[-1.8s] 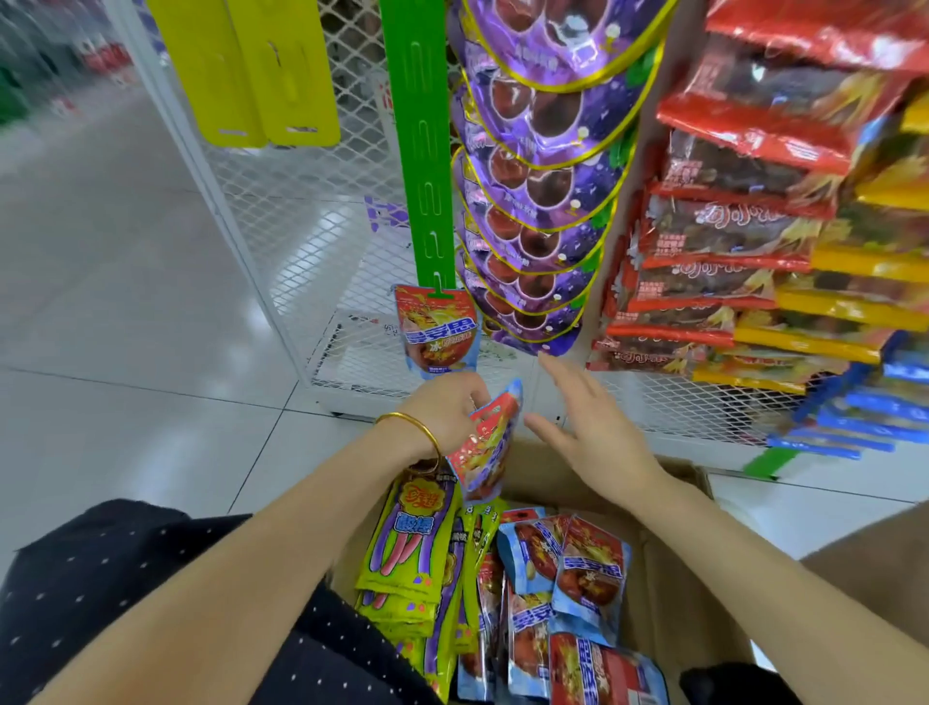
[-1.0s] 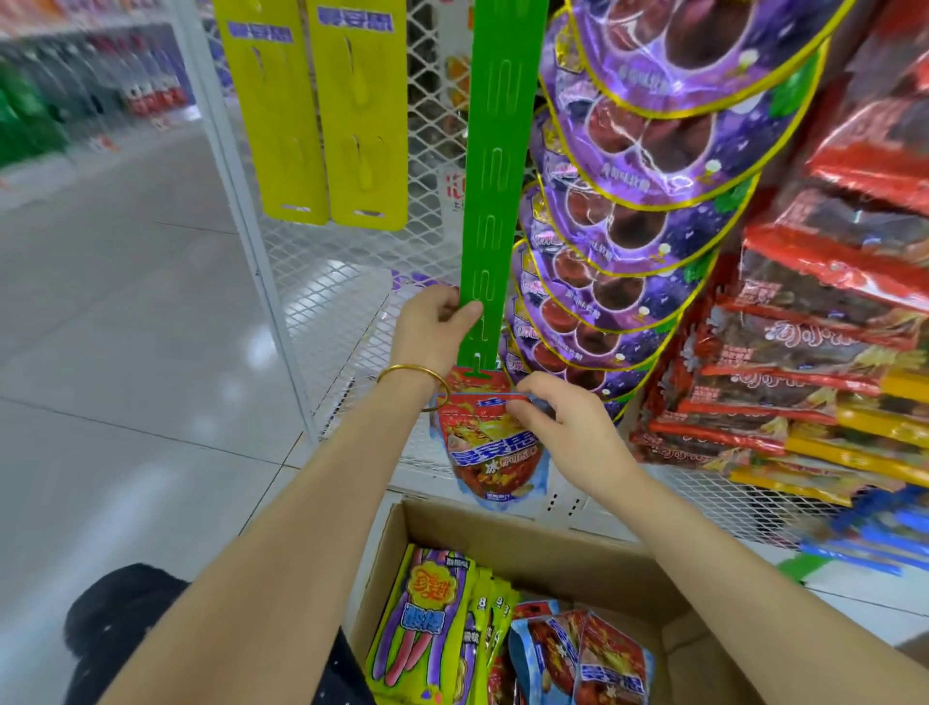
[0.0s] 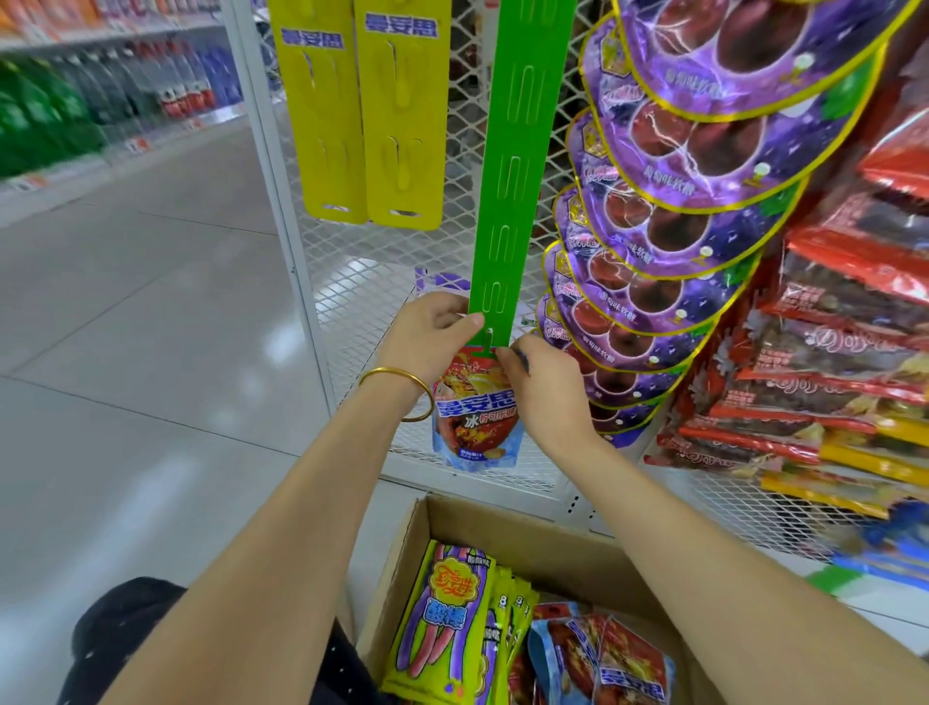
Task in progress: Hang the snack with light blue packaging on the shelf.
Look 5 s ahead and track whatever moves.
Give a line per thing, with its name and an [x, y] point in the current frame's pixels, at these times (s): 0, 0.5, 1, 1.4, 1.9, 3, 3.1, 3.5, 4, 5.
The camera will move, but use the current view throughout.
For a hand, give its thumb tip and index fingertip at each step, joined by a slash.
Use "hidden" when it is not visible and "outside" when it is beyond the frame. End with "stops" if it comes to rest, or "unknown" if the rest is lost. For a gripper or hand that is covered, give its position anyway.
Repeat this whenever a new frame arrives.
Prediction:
light blue and red candy pouch: [476, 407] [502, 402] stops
light blue and red candy pouch: [633, 669] [633, 669] [632, 685] [623, 678] [586, 634] [525, 366] [521, 364] [512, 371] [507, 377] [484, 347]
light blue and red candy pouch: [563, 657] [563, 657] [563, 657] [563, 657] [563, 657] [563, 657] [563, 657] [563, 657] [563, 657] [591, 647]
left hand: [480, 314]/[484, 310] [454, 403]/[438, 347] [562, 541]/[554, 499] [554, 535]/[546, 507] [566, 567]/[520, 530] [523, 244]/[517, 268] [524, 245]/[516, 280] [520, 243]/[521, 278] [485, 315]/[487, 280] [533, 551]/[532, 523]
right hand: [501, 344]/[511, 367] [578, 475]/[576, 439] [618, 693]/outside [589, 681]/outside [591, 672]/[581, 653] [560, 339]/[550, 284] [558, 333]/[551, 279] [547, 340]/[541, 287] [555, 373]/[548, 325] [626, 661]/[640, 667]

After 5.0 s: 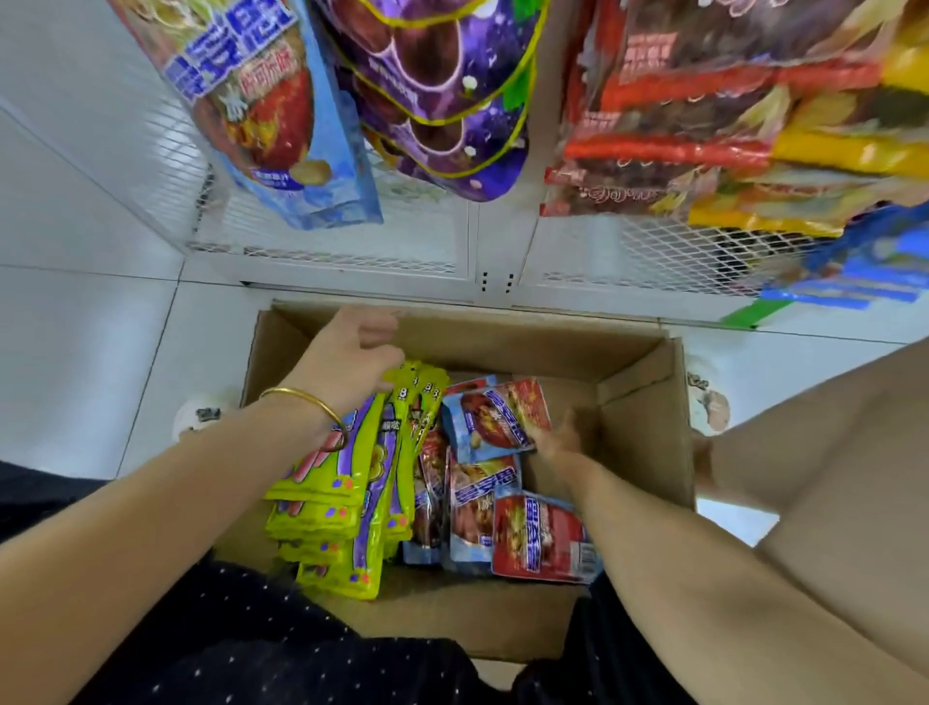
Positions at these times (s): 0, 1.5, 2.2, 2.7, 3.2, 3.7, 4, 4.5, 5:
light blue and red candy pouch: [496, 417] [286, 164] outside outside outside stops
light blue and red candy pouch: [476, 501] [476, 501] [476, 501] [476, 501] [476, 501] [476, 501] [472, 513] [418, 518] [387, 574]
left hand: [398, 349]/[399, 318] outside unknown
right hand: [529, 424]/[548, 424] [318, 30]/outside outside outside [465, 264]/[444, 208] [485, 451]/[499, 419] [502, 455]/[500, 440] [468, 405]/[466, 407] [456, 410]/[457, 408]

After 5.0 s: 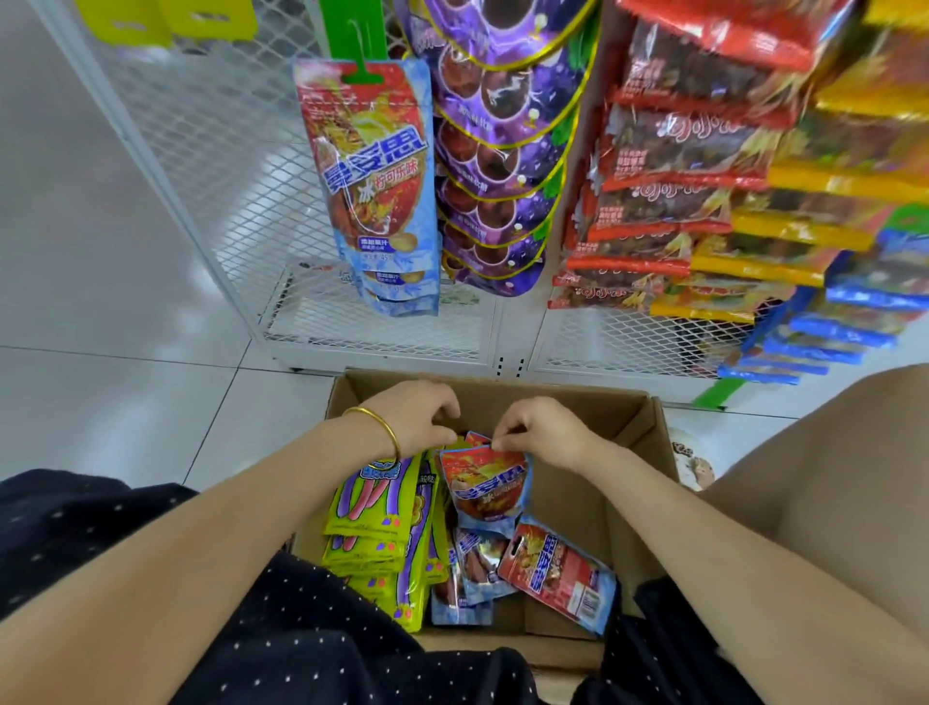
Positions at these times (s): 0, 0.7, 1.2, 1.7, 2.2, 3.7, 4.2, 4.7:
light blue and red candy pouch: [486, 487] [555, 487] [560, 485] [509, 453] [439, 430] [370, 66] [376, 125] [371, 158]
left hand: [459, 430]/[460, 408] [462, 422]/[463, 406] [474, 428]/[474, 416] [480, 451]/[438, 454] [425, 409]/[431, 387] outside outside [291, 84]/[272, 4]
right hand: [493, 445]/[493, 447] [562, 487]/[581, 472] [539, 498]/[555, 470] [516, 440]/[534, 450] [506, 428]/[516, 462] outside outside [459, 124]/[444, 72]

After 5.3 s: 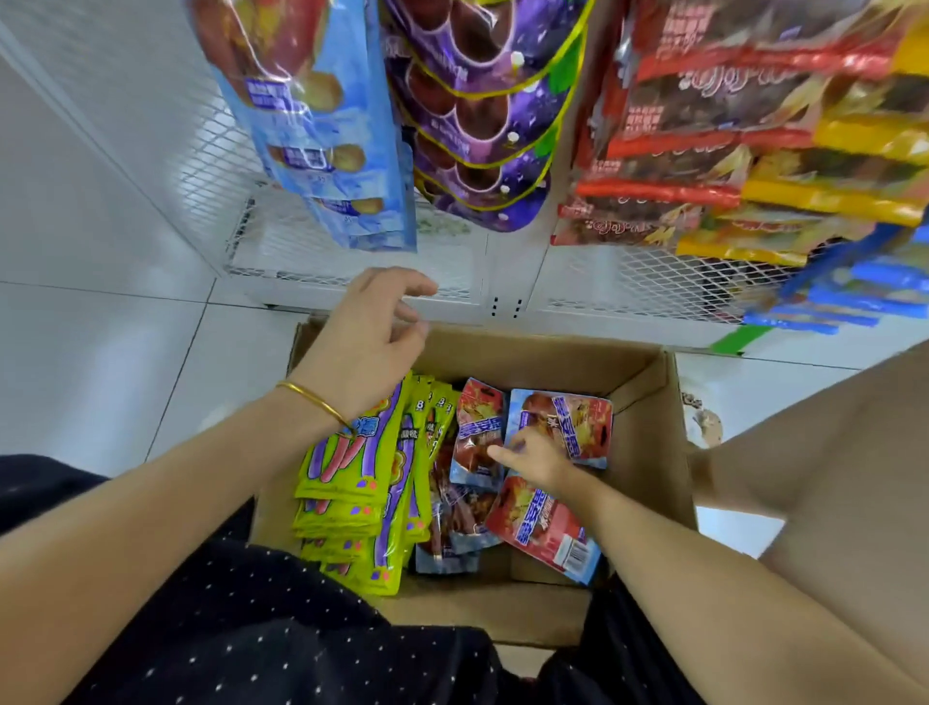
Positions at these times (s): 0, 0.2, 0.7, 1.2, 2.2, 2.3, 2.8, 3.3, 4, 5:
light blue and red candy pouch: [479, 432] [480, 424] [479, 421] [463, 407] outside hidden outside outside hidden hidden
light blue and red candy pouch: [563, 426] [563, 426] [563, 426] [563, 426] [563, 426] [563, 426] [563, 426] [563, 426] [563, 426] [530, 437]
left hand: [417, 316]/[437, 282] [420, 319]/[437, 290] [401, 337]/[416, 313] [441, 352]/[432, 361] unknown
right hand: [488, 451]/[510, 463] [458, 436]/[516, 441] [450, 437]/[489, 453] [437, 464]/[473, 414] unknown

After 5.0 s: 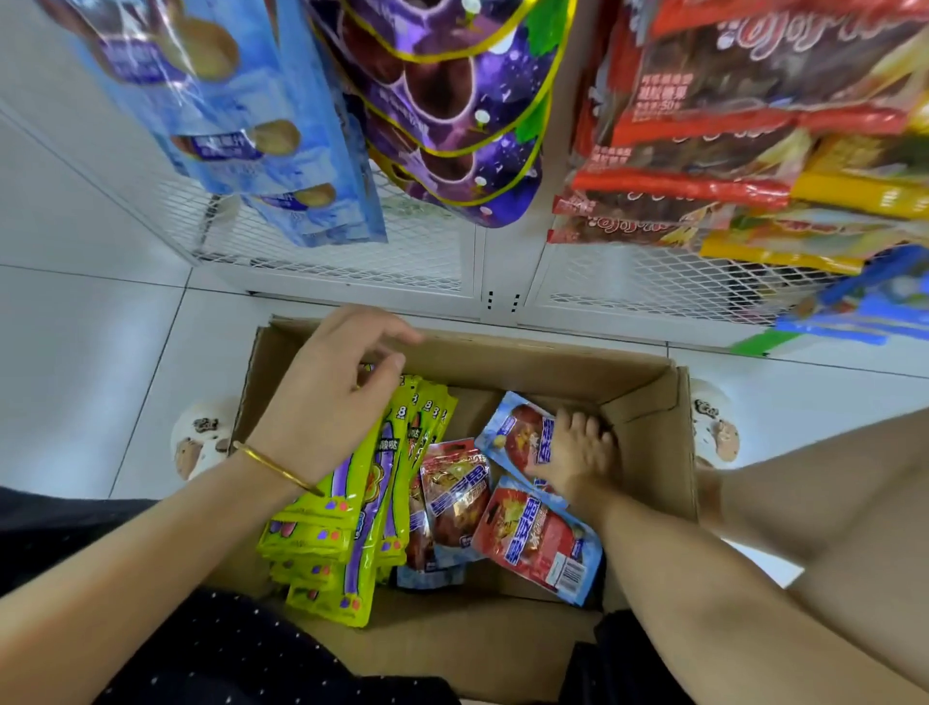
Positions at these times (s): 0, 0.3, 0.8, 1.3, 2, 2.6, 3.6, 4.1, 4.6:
light blue and red candy pouch: [525, 443] [521, 455] [449, 432] hidden hidden hidden hidden hidden hidden
light blue and red candy pouch: [537, 539] [537, 539] [537, 539] hidden hidden hidden [529, 558] stops
left hand: [397, 351]/[424, 337] [414, 358]/[438, 339] [431, 379]/[398, 401] unknown
right hand: [524, 465]/[564, 411] [521, 455]/[538, 450] [428, 351]/[449, 298] unknown

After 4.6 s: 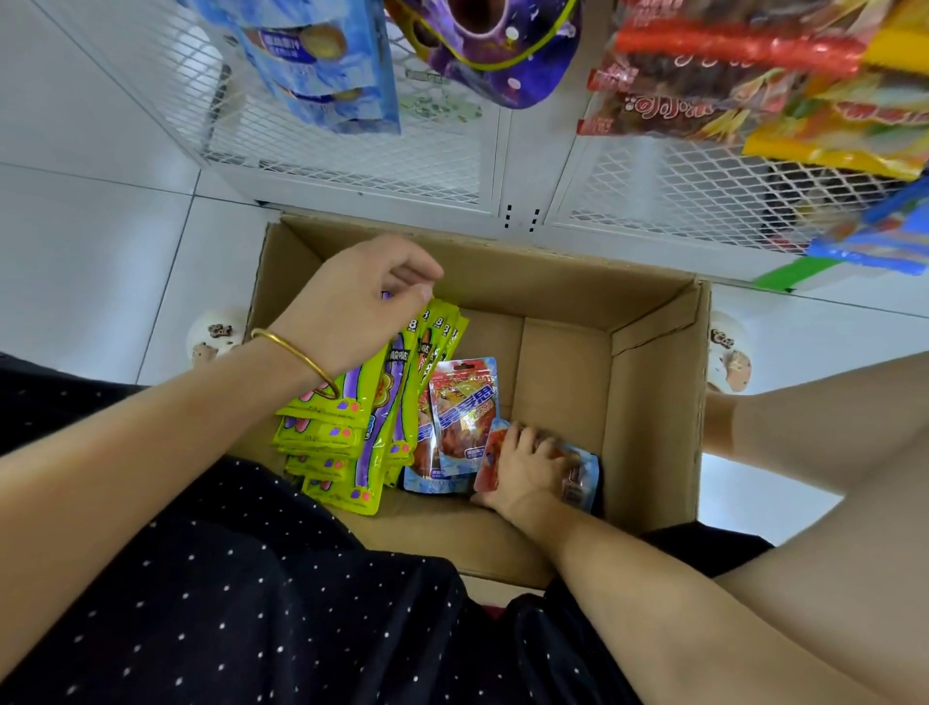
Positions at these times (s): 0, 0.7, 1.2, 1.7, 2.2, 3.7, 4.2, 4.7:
light blue and red candy pouch: [534, 468] [513, 353] [419, 251] hidden hidden hidden hidden hidden
light blue and red candy pouch: [464, 413] [464, 413] [464, 413] hidden hidden [465, 415] [481, 423] [471, 312]
left hand: [426, 279]/[444, 268] [463, 277]/[477, 250] [373, 146]/[366, 143] unknown
right hand: [471, 499]/[520, 423] [554, 323]/[553, 338] [451, 105]/[450, 111] unknown

